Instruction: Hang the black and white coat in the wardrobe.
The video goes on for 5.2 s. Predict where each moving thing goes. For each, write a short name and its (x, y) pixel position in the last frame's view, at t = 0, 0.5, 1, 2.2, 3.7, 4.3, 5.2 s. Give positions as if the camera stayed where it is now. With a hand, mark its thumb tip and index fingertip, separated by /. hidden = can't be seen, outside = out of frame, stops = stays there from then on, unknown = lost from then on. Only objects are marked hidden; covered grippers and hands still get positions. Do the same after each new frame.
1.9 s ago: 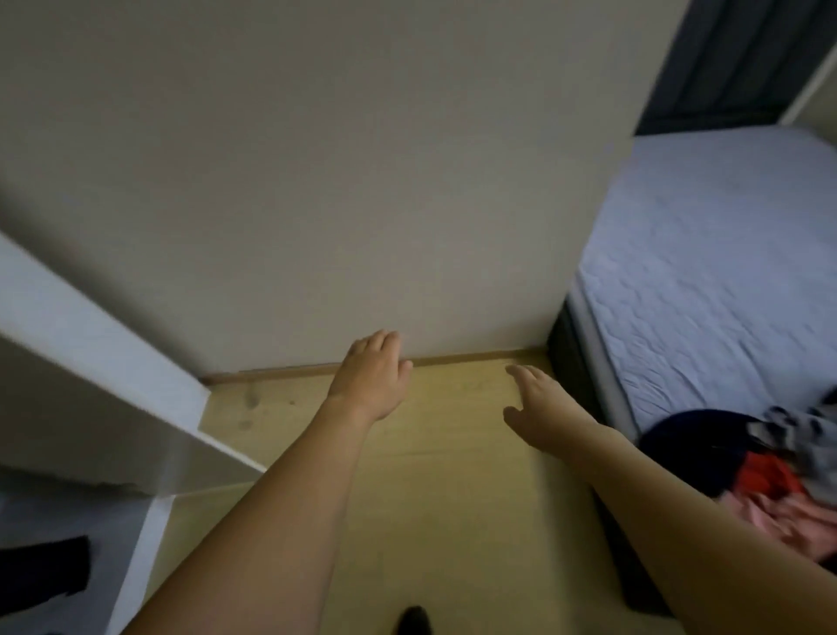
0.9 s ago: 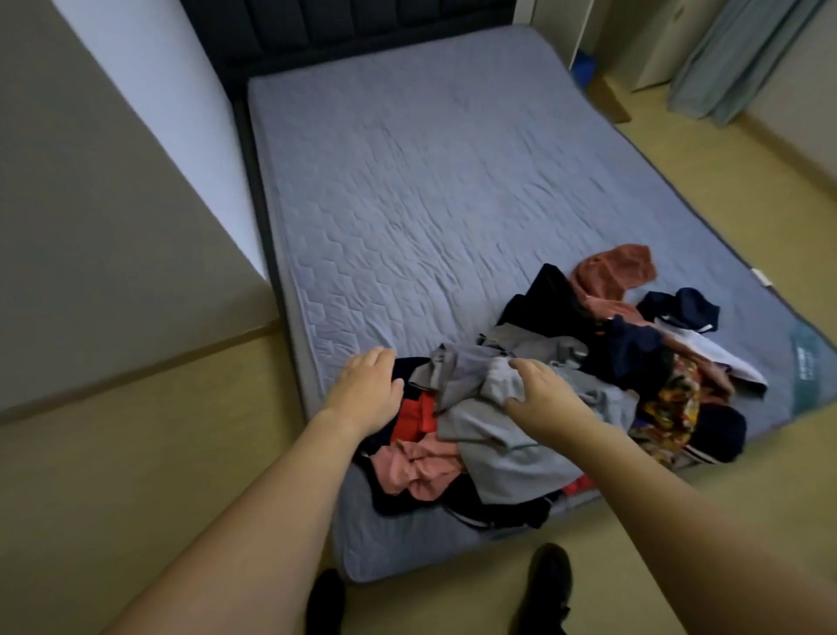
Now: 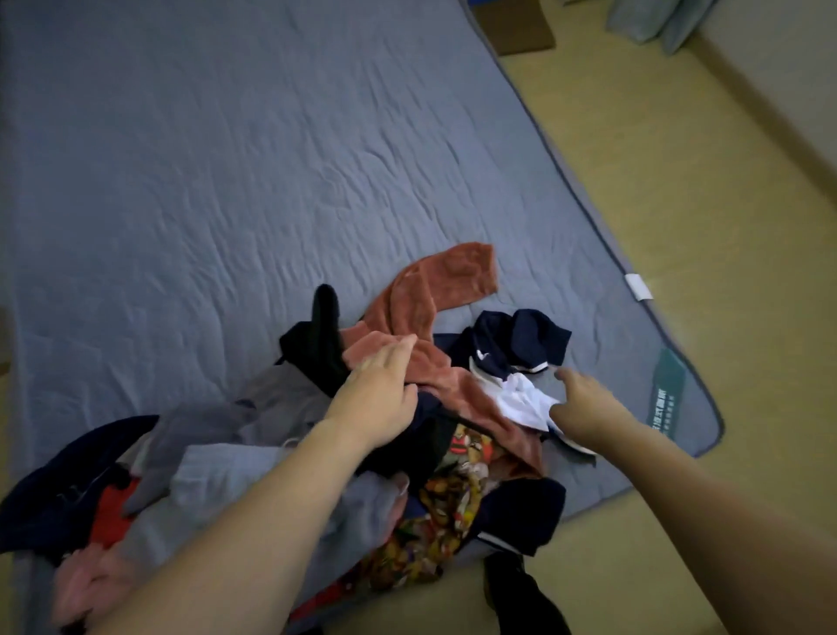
black and white zip-up coat: (518, 377) (517, 381) (546, 335) hidden hidden hidden hidden
left hand: (412, 383)/(410, 334) (494, 385)/(489, 366) (516, 324)/(529, 320) unknown
right hand: (559, 407)/(555, 373) (550, 428)/(549, 411) (591, 324)/(565, 316) unknown

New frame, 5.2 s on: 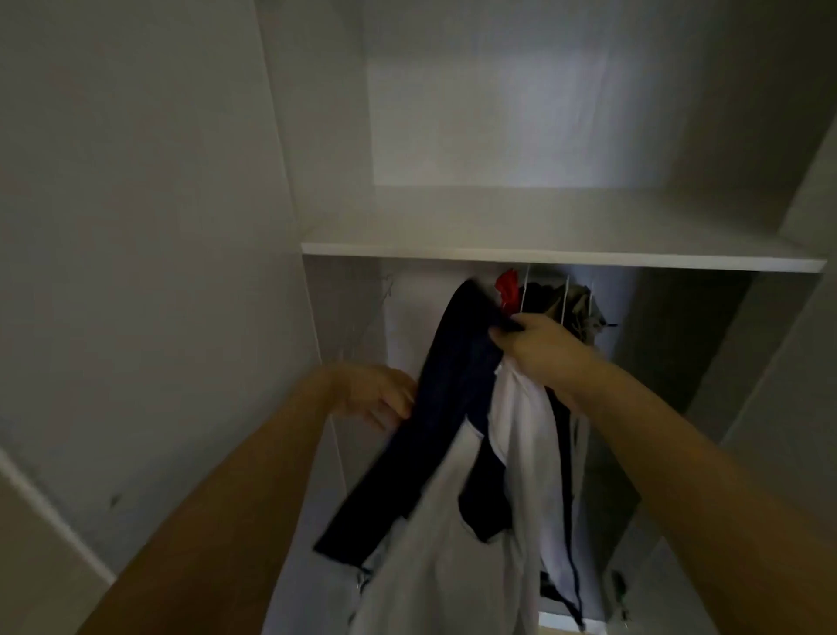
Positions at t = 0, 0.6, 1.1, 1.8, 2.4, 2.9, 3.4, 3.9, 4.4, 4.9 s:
black and white zip-up coat: (471, 471) (426, 375) (433, 389) (501, 436) (556, 468) (557, 453) (586, 421) (710, 420) (702, 447) (627, 414)
white wire hanger: hidden (379, 301) (383, 300) (394, 363) (469, 403) (502, 366) (538, 296) (633, 262) (686, 332) (629, 259)
left hand: (408, 418)/(423, 407) (359, 330)/(352, 328) (368, 301)/(373, 307) (345, 367)/(359, 385) (392, 418)/(411, 441) (455, 405)/(475, 418) (469, 334)/(407, 303) (600, 427)/(613, 436) (548, 260)/(555, 269) (583, 276)/(605, 268)
right hand: (486, 331)/(481, 352) (420, 344)/(421, 326) (448, 317)/(443, 310) (509, 345)/(506, 347) (549, 308)/(557, 321) (547, 292)/(557, 300) (592, 271)/(644, 278) (724, 229)/(777, 261) (750, 309)/(782, 330) (701, 239)/(648, 281)

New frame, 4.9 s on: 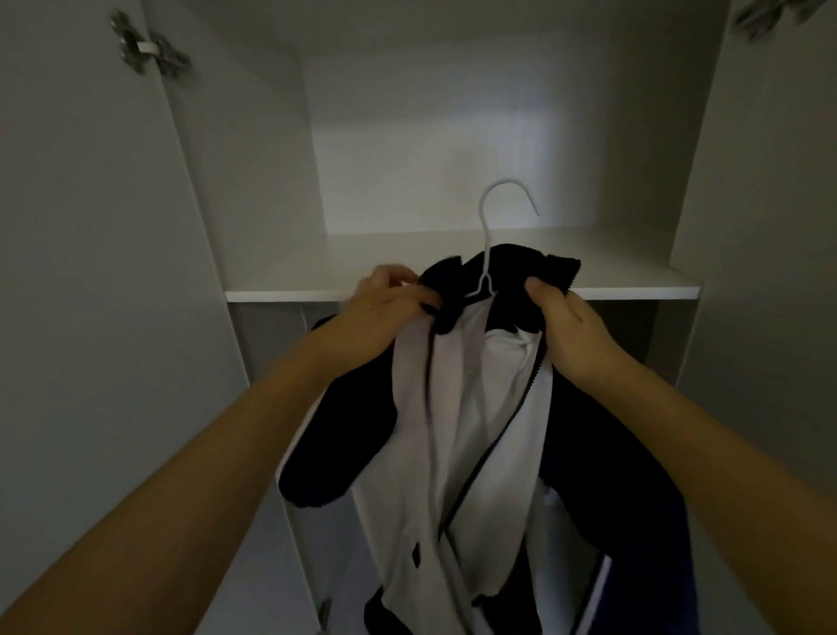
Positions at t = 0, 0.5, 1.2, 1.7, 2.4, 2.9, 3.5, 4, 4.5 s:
black and white zip-up coat: (477, 439) (299, 525) (327, 451) (386, 389) (361, 404) (364, 405) (360, 443) (364, 478) (379, 476)
white wire hanger: (484, 295) (297, 370) (338, 358) (373, 307) (378, 329) (378, 329) hidden hidden hidden
left hand: (431, 312)/(449, 304) (274, 401)/(264, 404) (319, 389)/(320, 391) (362, 332)/(362, 329) (383, 430)/(373, 414) (360, 430)/(369, 441) (371, 467)/(374, 462) (357, 568)/(363, 581) (380, 538)/(384, 536)
right hand: (522, 275)/(503, 313) (329, 383)/(337, 401) (353, 367)/(357, 381) (393, 335)/(392, 340) (381, 351)/(386, 353) unknown

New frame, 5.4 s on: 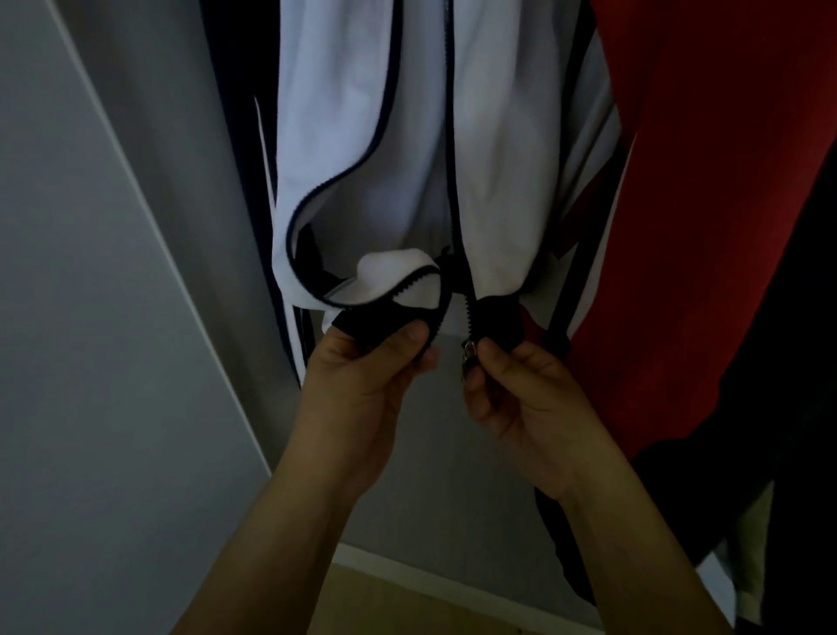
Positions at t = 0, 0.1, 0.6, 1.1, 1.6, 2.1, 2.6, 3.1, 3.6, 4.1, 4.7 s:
black and white zip-up coat: (405, 170) (410, 169) (415, 171) (412, 173) (406, 177) (406, 172) (407, 172) (411, 173) (411, 162) (420, 151) (418, 127)
left hand: (423, 337)/(418, 296) (424, 335)/(423, 297) (416, 335)/(422, 327) (418, 321)/(418, 298) (412, 316)/(412, 294) (401, 314)/(396, 292) (406, 315)/(405, 297) (417, 344)/(420, 348) (440, 369)/(427, 380) (416, 322)/(410, 353) (392, 210)/(370, 255)
right hand: (480, 345)/(474, 356) (477, 346)/(471, 356) (460, 348)/(449, 355) (454, 349)/(440, 353) (449, 349)/(434, 353) (440, 345)/(426, 343) (440, 341)/(424, 337) (451, 349)/(437, 354) (460, 323)/(478, 370) (458, 334)/(458, 338) (448, 345)/(453, 341)

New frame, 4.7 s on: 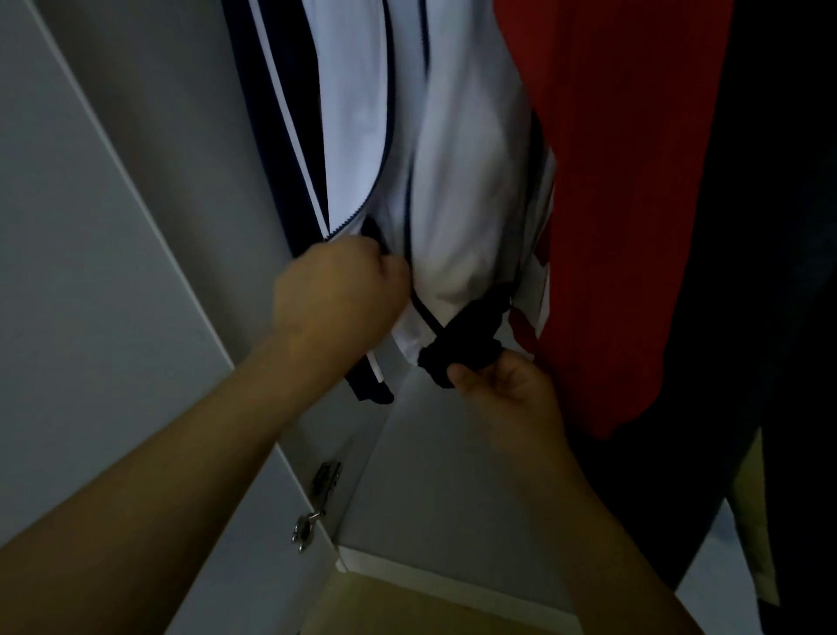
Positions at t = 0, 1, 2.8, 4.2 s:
black and white zip-up coat: (399, 177) outside outside outside
left hand: (384, 249)/(369, 290) (391, 53)/(400, 32) outside outside
right hand: (447, 363)/(450, 360) (419, 197)/(427, 212) outside outside

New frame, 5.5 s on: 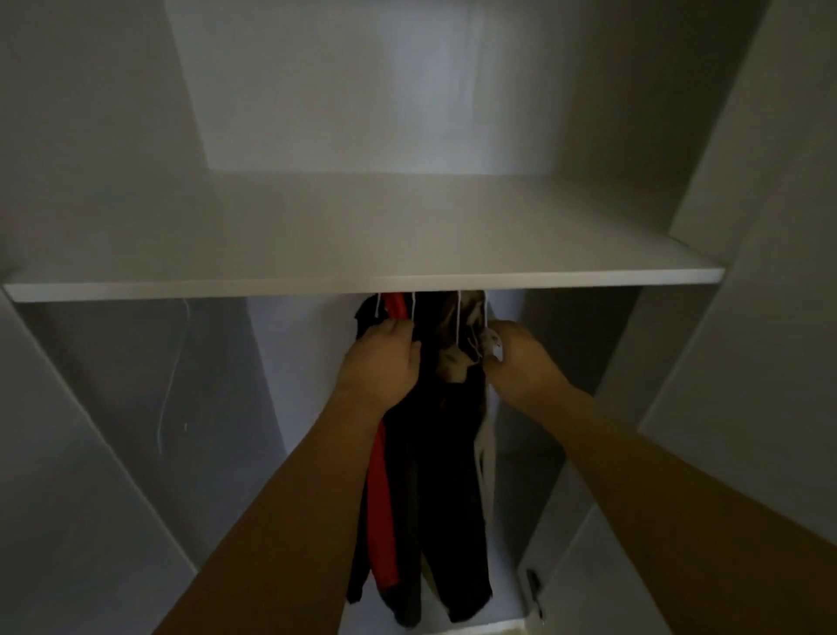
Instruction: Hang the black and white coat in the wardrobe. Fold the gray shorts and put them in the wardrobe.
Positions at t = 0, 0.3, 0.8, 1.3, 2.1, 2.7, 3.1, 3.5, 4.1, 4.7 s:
left hand: (413, 341)/(407, 328) (492, 383)/(490, 355) outside unknown
right hand: (483, 351)/(481, 337) (583, 430)/(597, 386) outside unknown

